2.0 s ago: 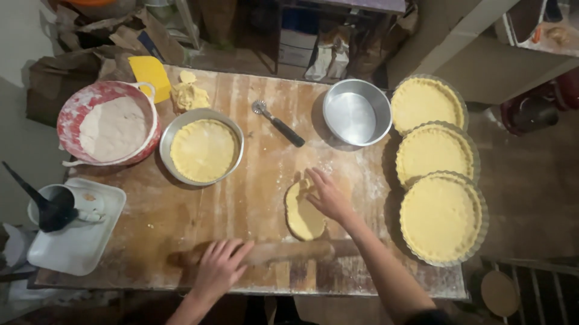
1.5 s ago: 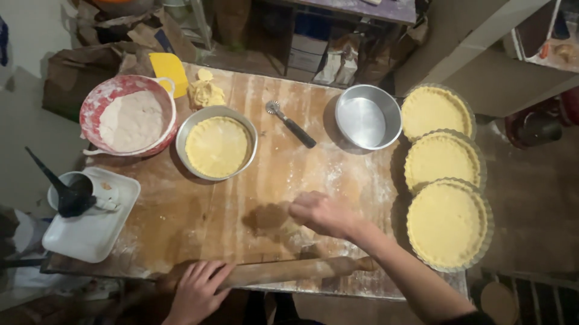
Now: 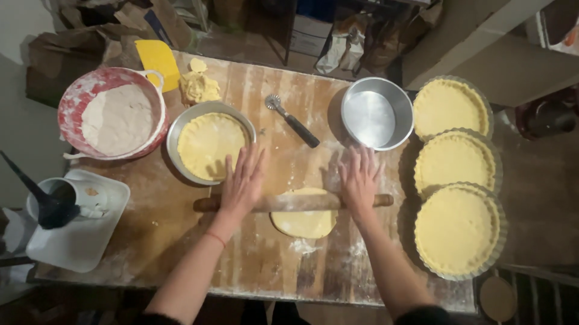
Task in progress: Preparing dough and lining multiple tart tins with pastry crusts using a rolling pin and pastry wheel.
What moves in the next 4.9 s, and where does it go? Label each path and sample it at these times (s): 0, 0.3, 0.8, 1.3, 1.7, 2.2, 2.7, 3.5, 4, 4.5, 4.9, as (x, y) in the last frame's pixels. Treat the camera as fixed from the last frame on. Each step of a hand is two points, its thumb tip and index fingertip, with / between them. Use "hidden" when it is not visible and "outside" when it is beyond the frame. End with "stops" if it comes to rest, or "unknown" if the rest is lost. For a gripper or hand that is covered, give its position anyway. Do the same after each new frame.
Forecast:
wooden rolling pin: (294, 202) (292, 221) (288, 242) (284, 269) (285, 269) (275, 273) (281, 271) (282, 274) (282, 274) (286, 270) (295, 253)
flattened round of pastry dough: (304, 214) (304, 214) (304, 214) (303, 214) (307, 230) (315, 220) (310, 220) (305, 212) (302, 223) stops
left hand: (258, 174)/(264, 149) (266, 212)/(257, 184) (251, 246)/(261, 221) (250, 280)/(257, 256) (249, 283)/(256, 259) (240, 282)/(251, 257) (261, 276)/(263, 248) (293, 199)/(291, 185) (290, 201)/(285, 182) (268, 284)/(267, 243) (257, 268)/(254, 244)
right hand: (341, 165)/(353, 147) (339, 213)/(348, 191) (337, 251)/(348, 228) (301, 196)/(301, 180) (300, 231)/(290, 222) (345, 239)/(346, 217) (325, 213)/(334, 192) (334, 217)/(331, 202) (333, 222)/(330, 207) (324, 292)/(323, 258) (341, 257)/(337, 237)

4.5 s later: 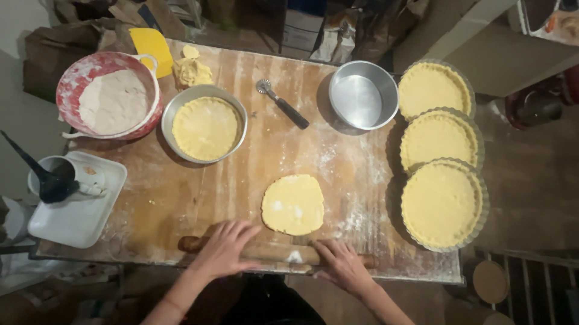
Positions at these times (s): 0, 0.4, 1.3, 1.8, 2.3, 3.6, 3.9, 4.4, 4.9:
wooden rolling pin: (277, 253) (286, 238) (285, 211) (280, 177) (282, 196) (359, 192) (357, 200) stops
left hand: (259, 265)/(258, 226) (250, 253)/(247, 229) (247, 226)/(238, 203) (240, 156)/(233, 135) (248, 198)/(238, 172) (294, 172)/(290, 152) (285, 175)/(288, 163) (241, 193)/(240, 186) (247, 182)/(254, 176)
right hand: (315, 274)/(314, 241) (331, 241)/(327, 221) (321, 216)/(333, 191) (311, 149)/(319, 127) (316, 191)/(324, 169) (359, 222)/(375, 205) (310, 244)/(316, 230) (326, 195)/(325, 183) (321, 176)/(313, 170)

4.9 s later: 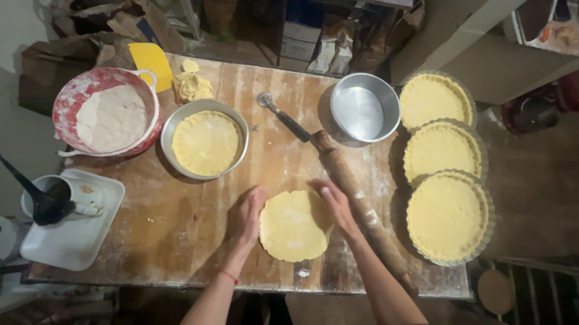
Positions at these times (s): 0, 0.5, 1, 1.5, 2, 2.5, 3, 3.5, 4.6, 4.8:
wooden rolling pin: (364, 210) (364, 210) (364, 210) (364, 210) (364, 211) (293, 246) (279, 220) (277, 205) (323, 196) (350, 195)
left hand: (252, 194)/(258, 187) (259, 223)/(259, 208) (268, 231)/(255, 210) (308, 271)/(305, 243) (270, 229)/(254, 208) (261, 255)/(261, 229) (235, 211)/(223, 186) (227, 179)/(207, 156) (258, 228)/(253, 202) (263, 222)/(255, 200)
right hand: (326, 187)/(317, 180) (333, 224)/(335, 209) (336, 210)/(333, 199) (296, 197)/(281, 187) (357, 203)/(368, 189) (315, 253)/(312, 232) (315, 202)/(328, 178) (313, 168)/(323, 150) (338, 230)/(345, 209) (351, 217)/(366, 203)

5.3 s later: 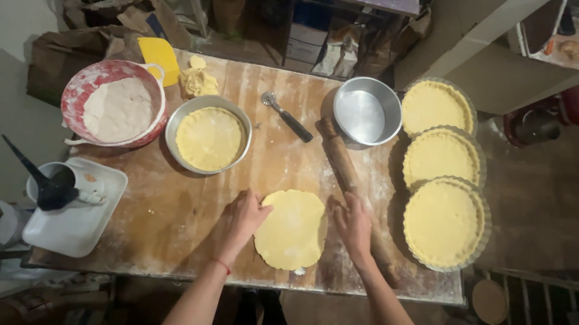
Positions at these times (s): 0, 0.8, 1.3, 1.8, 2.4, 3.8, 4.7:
wooden rolling pin: (359, 200) (359, 200) (359, 200) (359, 200) (360, 200) (291, 202) (346, 202)
flattened round of pastry dough: (290, 229) (289, 225) (283, 220) (288, 222) stops
left hand: (270, 205)/(259, 196) (261, 251)/(258, 253) (253, 229)/(249, 217) (256, 196)/(257, 191) (236, 217)/(236, 205) (248, 173)/(237, 148) (270, 216)/(272, 195)
right hand: (339, 209)/(349, 194) (295, 179)/(296, 171) (317, 197)/(317, 182) (315, 196)/(311, 183) (357, 216)/(375, 202) (321, 166)/(330, 150) (349, 229)/(362, 214)

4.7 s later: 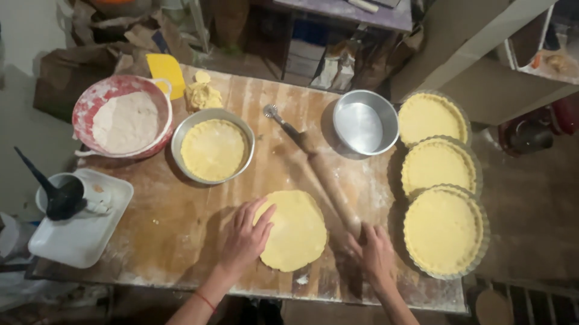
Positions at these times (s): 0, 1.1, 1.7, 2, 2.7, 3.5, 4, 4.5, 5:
wooden rolling pin: (345, 210) (348, 194) stops
flattened round of pastry dough: (290, 230) (290, 230) (290, 230) (290, 230) (344, 230) (307, 236) (271, 227) (269, 222) (270, 219)
deep round metal tin: (365, 123) (284, 180) (215, 239) (218, 241) (267, 221) (264, 217) stops
left hand: (271, 224)/(273, 204) (238, 227)/(232, 207) (192, 267)/(188, 253) (194, 267)/(191, 254) (249, 236)/(228, 218) (262, 249)/(274, 243) (244, 215)/(258, 224) (234, 198)/(260, 199) (235, 197)/(258, 194)
right hand: (348, 237)/(361, 223) (310, 218)/(302, 212) (310, 214)/(322, 208) (305, 220)/(304, 211) (362, 233)/(361, 213) (351, 209)/(326, 209) (312, 211)/(291, 209) (302, 207)/(289, 203) (302, 208)/(291, 202)

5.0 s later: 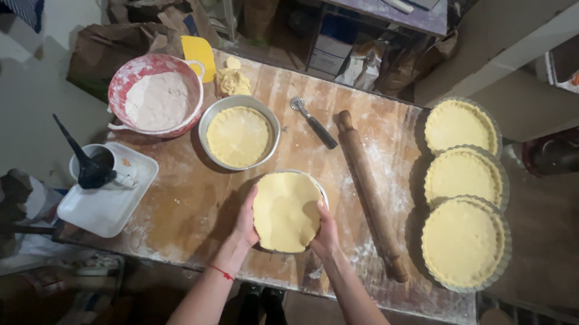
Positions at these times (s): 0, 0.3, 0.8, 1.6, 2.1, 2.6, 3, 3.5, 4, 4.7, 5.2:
left hand: (255, 186)/(277, 186) (270, 192)/(277, 190) (282, 193)/(273, 183) (279, 186)/(282, 176) (286, 228)/(293, 196) (282, 226)/(288, 186) (299, 237)/(295, 210) (281, 255)/(277, 245) (273, 252)/(275, 249) (274, 235)/(265, 226) (281, 206)/(273, 187)
right hand: (319, 204)/(308, 197) (315, 202)/(311, 191) (298, 197)/(309, 191) (294, 192)/(301, 186) (292, 228)/(300, 194) (292, 211)/(298, 185) (315, 212)/(306, 193) (310, 249)/(308, 232) (301, 258)/(296, 245) (278, 220)/(264, 200) (280, 196)/(270, 179)

